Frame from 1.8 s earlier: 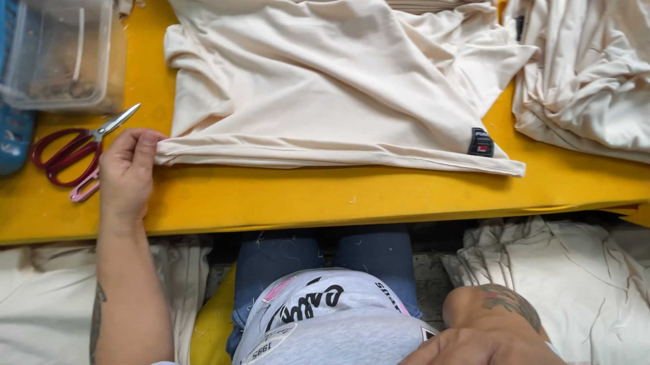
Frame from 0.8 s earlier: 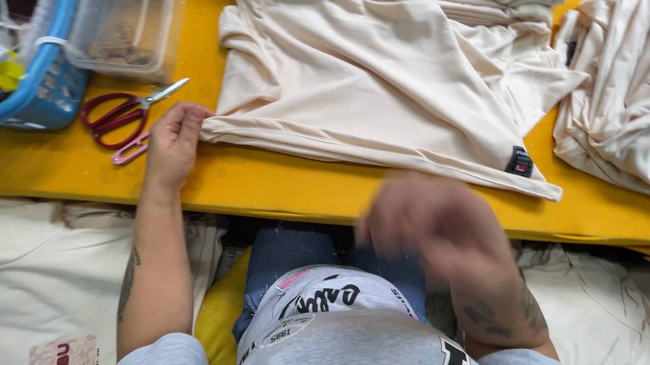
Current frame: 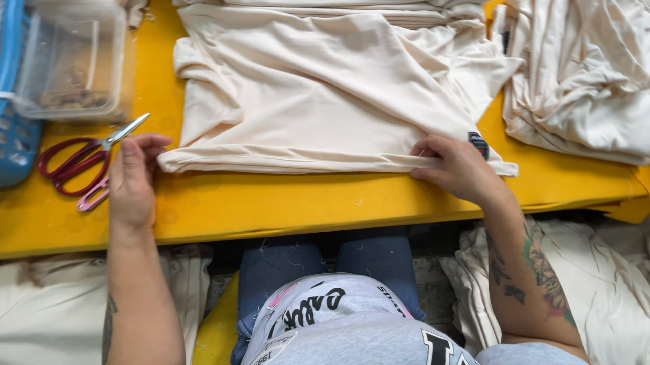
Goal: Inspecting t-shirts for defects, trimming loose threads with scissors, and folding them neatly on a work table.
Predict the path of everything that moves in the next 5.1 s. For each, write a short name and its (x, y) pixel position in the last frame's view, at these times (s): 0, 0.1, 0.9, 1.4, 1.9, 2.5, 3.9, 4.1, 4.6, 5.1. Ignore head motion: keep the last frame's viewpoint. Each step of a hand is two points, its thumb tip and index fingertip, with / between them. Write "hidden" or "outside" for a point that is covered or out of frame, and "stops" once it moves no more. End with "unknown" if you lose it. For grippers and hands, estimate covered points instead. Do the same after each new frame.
cream FUBU t-shirt: (330, 96) (329, 97) (333, 101) (334, 99) (330, 103) (325, 68) (314, 110) (316, 109) (318, 103) (320, 103)
left hand: (125, 143)/(161, 142) (124, 142)/(158, 141) (128, 141)/(158, 144) (135, 144)/(165, 147) (155, 146)/(164, 144) (278, 163)/(281, 143) (199, 167)/(205, 139) (198, 172)/(201, 143) outside outside
right hand: (416, 176)/(413, 160) (439, 177)/(437, 158) (469, 184)/(463, 166) (356, 177)/(369, 168) (343, 174)/(359, 178) outside (419, 58)/(405, 59) (413, 66)/(410, 65) (410, 68)/(414, 72) (412, 68)/(415, 73)

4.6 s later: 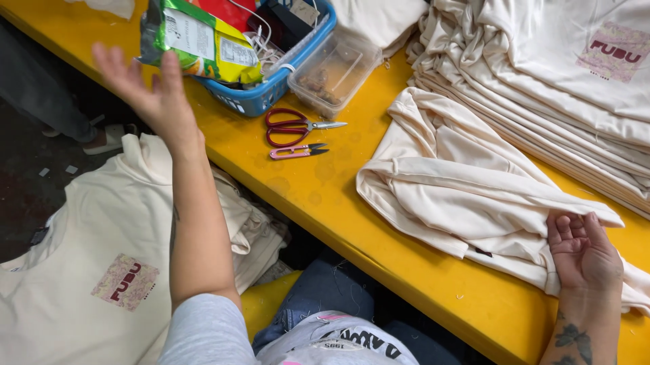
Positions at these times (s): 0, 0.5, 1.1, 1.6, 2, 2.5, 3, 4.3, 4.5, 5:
green and yellow snack bag: (201, 46) (237, 51) (245, 54) (226, 53) (226, 53) (261, 19) (239, 55) stops
red booklet: (225, 12) (225, 12) outside (228, 1) stops
notebook with white pages: hidden (155, 38) (155, 38) (155, 38) (155, 38) (155, 38) (174, 38) outside outside (96, 1)
left hand: (173, 56)/(108, 51) (218, 75)/(223, 57) (210, 29)/(213, 16) (148, 18)/(147, 11) (168, 39)/(153, 7) (256, 47)/(236, 10) (169, 65)/(170, 68) outside outside (77, 27)/(67, 13)
right hand: (588, 213)/(590, 219) (590, 214)/(590, 220) (597, 214)/(605, 224) (595, 214)/(597, 221) (595, 214)/(596, 220) (596, 207)/(590, 211) (601, 216)/(597, 221) (595, 215)/(596, 217) (591, 215)/(592, 217) (588, 216)/(591, 220)

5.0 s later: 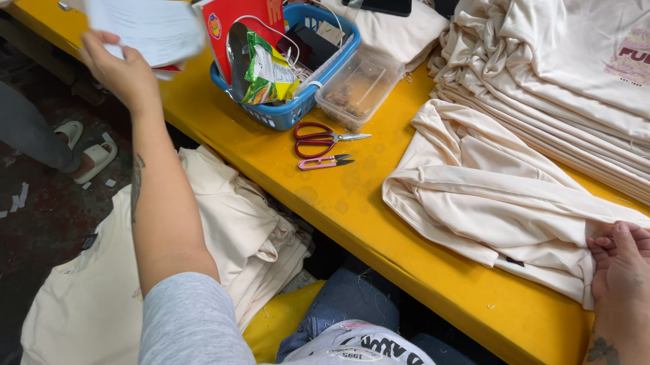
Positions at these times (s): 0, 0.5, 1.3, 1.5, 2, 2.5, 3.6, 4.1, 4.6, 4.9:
cream FUBU t-shirt: (493, 196) (494, 194) (502, 195) (501, 196) (509, 198) (520, 199) (522, 203) (517, 203) (523, 201) (525, 201)
red-handled scissors: (328, 139) (328, 139) (328, 139) (328, 139) (328, 139) (328, 139) (334, 147) (333, 147) (328, 152) (376, 186)
notebook with white pages: (145, 30) (221, 37) hidden hidden hidden hidden hidden hidden hidden hidden
left hand: (127, 53)/(120, 41) (201, 5)/outside (269, 75)/(275, 65) (363, 141)/(370, 125) (410, 172)/(413, 157) (400, 195)/(406, 180) (334, 156)/(331, 151) (343, 162)/(342, 149) (324, 164)/(321, 148) (367, 204)/(385, 177)
right hand: (619, 221)/(623, 226) (620, 219)/(623, 223) (611, 218)/(590, 219) (603, 216)/(579, 214) (599, 210)/(588, 211) (489, 203)/(470, 195) (432, 214)/(439, 204) (431, 218)/(441, 207) (434, 215)/(444, 203) (436, 209)/(448, 199)

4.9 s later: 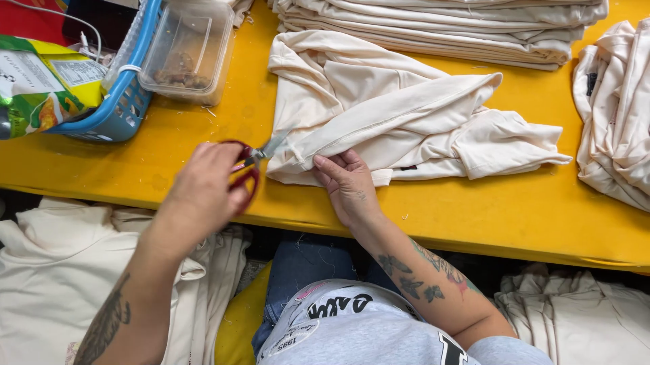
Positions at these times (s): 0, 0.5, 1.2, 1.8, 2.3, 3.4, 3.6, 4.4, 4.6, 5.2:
red-handled scissors: (252, 160) (270, 170) (270, 169) (271, 164) (283, 160) (277, 149) (220, 130) (196, 139) stops
left hand: (241, 187)/(242, 151) (249, 183)/(259, 152) (249, 189)/(257, 166) (255, 187)/(261, 154) (263, 180)/(270, 154) (263, 171)/(261, 153) (219, 144)/(204, 145) (300, 150)/(310, 125) (291, 144)/(299, 123) (288, 152)/(296, 129)
right hand: (315, 158)/(324, 142) (315, 163)/(320, 148) (312, 161)/(318, 148) (326, 147)/(332, 136) (325, 155)/(330, 142) (322, 152)/(325, 140) (341, 145)/(334, 136) (410, 117)/(406, 110) (408, 122)/(411, 110) (413, 121)/(418, 109)

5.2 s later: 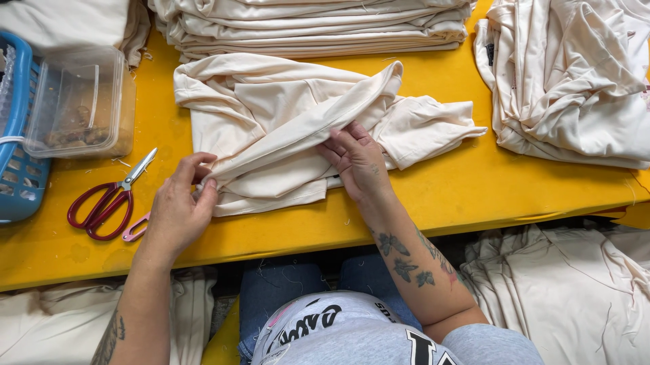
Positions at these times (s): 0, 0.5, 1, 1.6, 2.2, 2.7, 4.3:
cream FUBU t-shirt: (305, 130) (342, 146) (343, 147) (346, 151) (331, 136) (332, 148) hidden
left hand: (212, 189)/(215, 164) (255, 203)/(269, 186) (315, 110)/(325, 102) (297, 77)/(292, 78) (163, 140)/(143, 118) (158, 185)/(189, 155) (149, 310)/(186, 299)
right hand: (333, 129)/(336, 116) (508, 107)/(476, 97) (474, 153)/(499, 141) (407, 227)/(423, 230) (553, 149)/(538, 141) (550, 151)/(547, 146) unknown

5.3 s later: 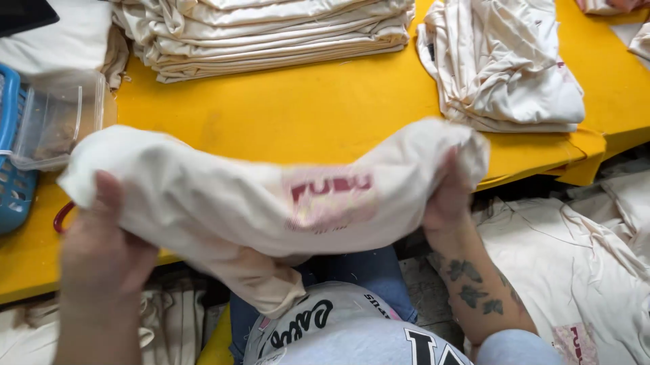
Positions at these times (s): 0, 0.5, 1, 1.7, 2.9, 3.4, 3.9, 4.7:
cream FUBU t-shirt: (279, 208) (300, 250) (256, 188) (260, 181) (262, 186) (286, 189) stops
red-handled scissors: (64, 216) (64, 216) (64, 216) (64, 216) (64, 216) (64, 216) (103, 201) (360, 148)
right hand: (496, 154)/(452, 130) (574, 162)/(559, 133) (441, 144)/(447, 134) (424, 151)/(430, 152) (399, 151)/(393, 147) (393, 150)/(391, 138) (398, 150)/(393, 142) (432, 128)/(425, 129)

